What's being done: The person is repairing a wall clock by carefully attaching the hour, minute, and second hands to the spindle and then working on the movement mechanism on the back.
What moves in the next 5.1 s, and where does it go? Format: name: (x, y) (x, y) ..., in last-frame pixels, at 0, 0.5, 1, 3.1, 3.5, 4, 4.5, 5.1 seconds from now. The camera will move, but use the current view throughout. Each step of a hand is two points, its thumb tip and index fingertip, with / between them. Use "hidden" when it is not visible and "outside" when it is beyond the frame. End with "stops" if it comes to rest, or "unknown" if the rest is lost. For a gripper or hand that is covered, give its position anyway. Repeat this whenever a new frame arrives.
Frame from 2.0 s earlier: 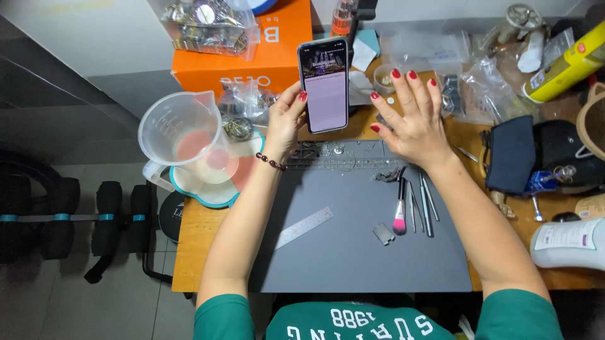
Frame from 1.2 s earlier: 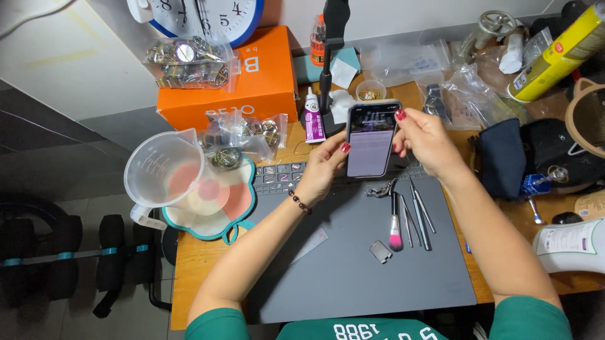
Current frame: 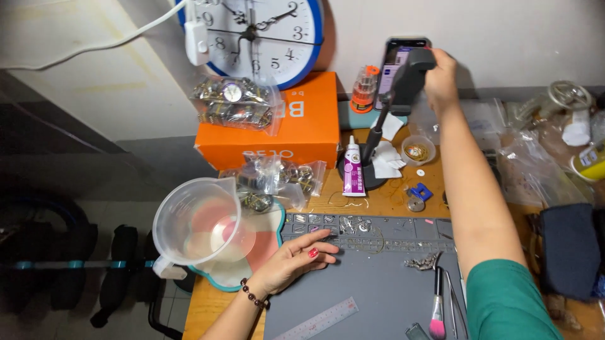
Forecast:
smartphone: (399, 74) (394, 86) (394, 86) (394, 86) (394, 86) (394, 86) hidden hidden
blue-rimmed wall clock: (251, 32) (251, 32) (251, 32) hidden (368, 285) (294, 335) (335, 325) (328, 322)
black cord: (249, 34) (249, 34) (249, 34) hidden (366, 291) (285, 331) (330, 319) (322, 316)
pink-tipped brush: (438, 304) (438, 304) (438, 304) (438, 304) (438, 304) (438, 304) (442, 292) (448, 275)
metal watch band: (423, 262) (423, 262) (423, 262) (423, 262) (423, 262) (423, 262) (423, 262) (434, 256)
left hand: (317, 251)/(330, 232) (315, 249)/(328, 234) (314, 259)/(329, 245) (323, 328)/(337, 308) (280, 314)/(280, 272) (260, 309)/(265, 283) (281, 317)/(282, 299) (275, 309)/(277, 292)
right hand: (421, 53)/(418, 55) outside (284, 8)/outside unknown

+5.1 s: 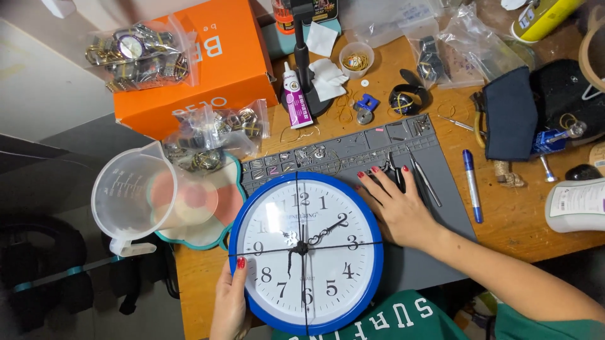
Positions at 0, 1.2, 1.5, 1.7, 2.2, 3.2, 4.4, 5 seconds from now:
blue-rimmed wall clock: (304, 251) (351, 224) (349, 229) stops
black cord: (302, 247) (350, 225) (348, 227) stops
pink-tipped brush: (400, 179) (443, 177) stops
metal watch band: (386, 166) (410, 161) stops
left hand: (248, 255)/(250, 241) (295, 231)/(285, 219) (305, 243)/(289, 220) (338, 245)/(342, 227) (341, 229)/(339, 225) (361, 242)/(342, 227) (332, 236)/(324, 238) (342, 238)/(342, 235)
right hand: (374, 200)/(366, 184) (393, 215)/(388, 212) (367, 221)/(358, 221) (359, 204)/(351, 203) (356, 237)/(355, 229) (365, 205)/(360, 211) (359, 229)/(368, 231) (363, 227)/(372, 229)

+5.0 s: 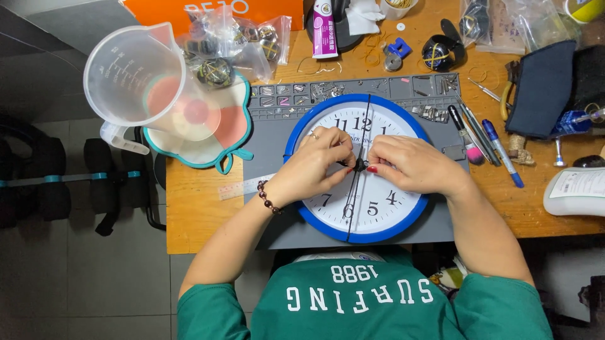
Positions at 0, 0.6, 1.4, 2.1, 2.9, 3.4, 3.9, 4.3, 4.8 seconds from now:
thin metal pick: hidden hidden (473, 113) (433, 141) (378, 181) (381, 179) (380, 178) (377, 179) (380, 183)
right hand: (372, 165)/(381, 168) (370, 168)/(372, 168) (480, 116)/(477, 114) (452, 147)/(455, 143) (387, 190)/(384, 186) (395, 188)/(388, 183) (399, 187)/(391, 182) (398, 192)/(389, 188) (391, 191)/(388, 187)

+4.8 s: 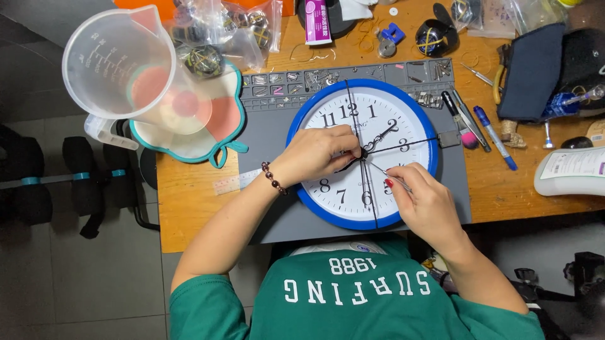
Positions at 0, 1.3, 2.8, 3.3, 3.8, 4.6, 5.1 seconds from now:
thin metal pick: (382, 171) (380, 172) (476, 78) (470, 86) stops
left hand: (351, 157)/(352, 158) (349, 157)/(350, 159) (351, 156)/(353, 156) (352, 156)/(352, 155) (352, 155)/(353, 155) (340, 209)/(343, 204) (369, 163)/(351, 165)
right hand: (391, 179)/(388, 175) (390, 179)/(388, 176) (476, 95)/(479, 88) (375, 160)/(378, 154) (378, 171)/(384, 166) (396, 175)/(392, 174) (368, 191)/(377, 177)

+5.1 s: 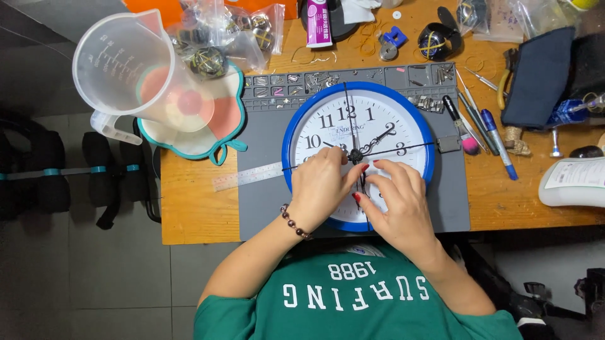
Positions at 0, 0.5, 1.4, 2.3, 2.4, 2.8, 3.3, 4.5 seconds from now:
black cord: (355, 156) (350, 154) (349, 140) (354, 144) (355, 144) (355, 143) (354, 142) (357, 151)
left hand: (359, 165)/(343, 167) (339, 151)/(333, 152) (332, 113)/(336, 115) (329, 112)/(342, 113) (332, 116)/(345, 115) (335, 116)/(343, 109) (331, 115)/(333, 108) (353, 146)/(360, 143)
right hand: (358, 193)/(367, 179) (377, 180)/(380, 173) (350, 126)/(352, 130) (355, 125)/(351, 130) (357, 124)/(352, 129) (362, 122)/(353, 120) (373, 127)/(367, 128) (389, 151)/(387, 154)

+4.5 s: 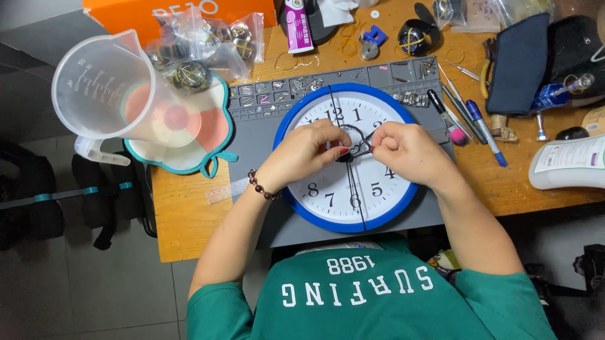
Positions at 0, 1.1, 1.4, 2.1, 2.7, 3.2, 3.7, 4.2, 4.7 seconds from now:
black cord: (347, 151) (350, 151) (351, 152) (346, 151) (345, 153) (346, 151) (348, 148) (341, 141) (337, 137)
left hand: (342, 147)/(349, 143) (344, 152)/(344, 149) (344, 152)/(345, 150) (335, 155)/(343, 147) (291, 133)/(294, 110) (287, 129)/(282, 111) (340, 139)/(344, 113) (307, 95)/(318, 92) (308, 98)/(300, 97)
right hand: (379, 148)/(377, 151) (357, 159)/(359, 162) (360, 159)/(359, 161) (357, 156)/(360, 154) (358, 154)/(351, 148) (387, 162)/(386, 153) (394, 139)/(374, 135) (360, 100)/(354, 97) (356, 105)/(350, 100)

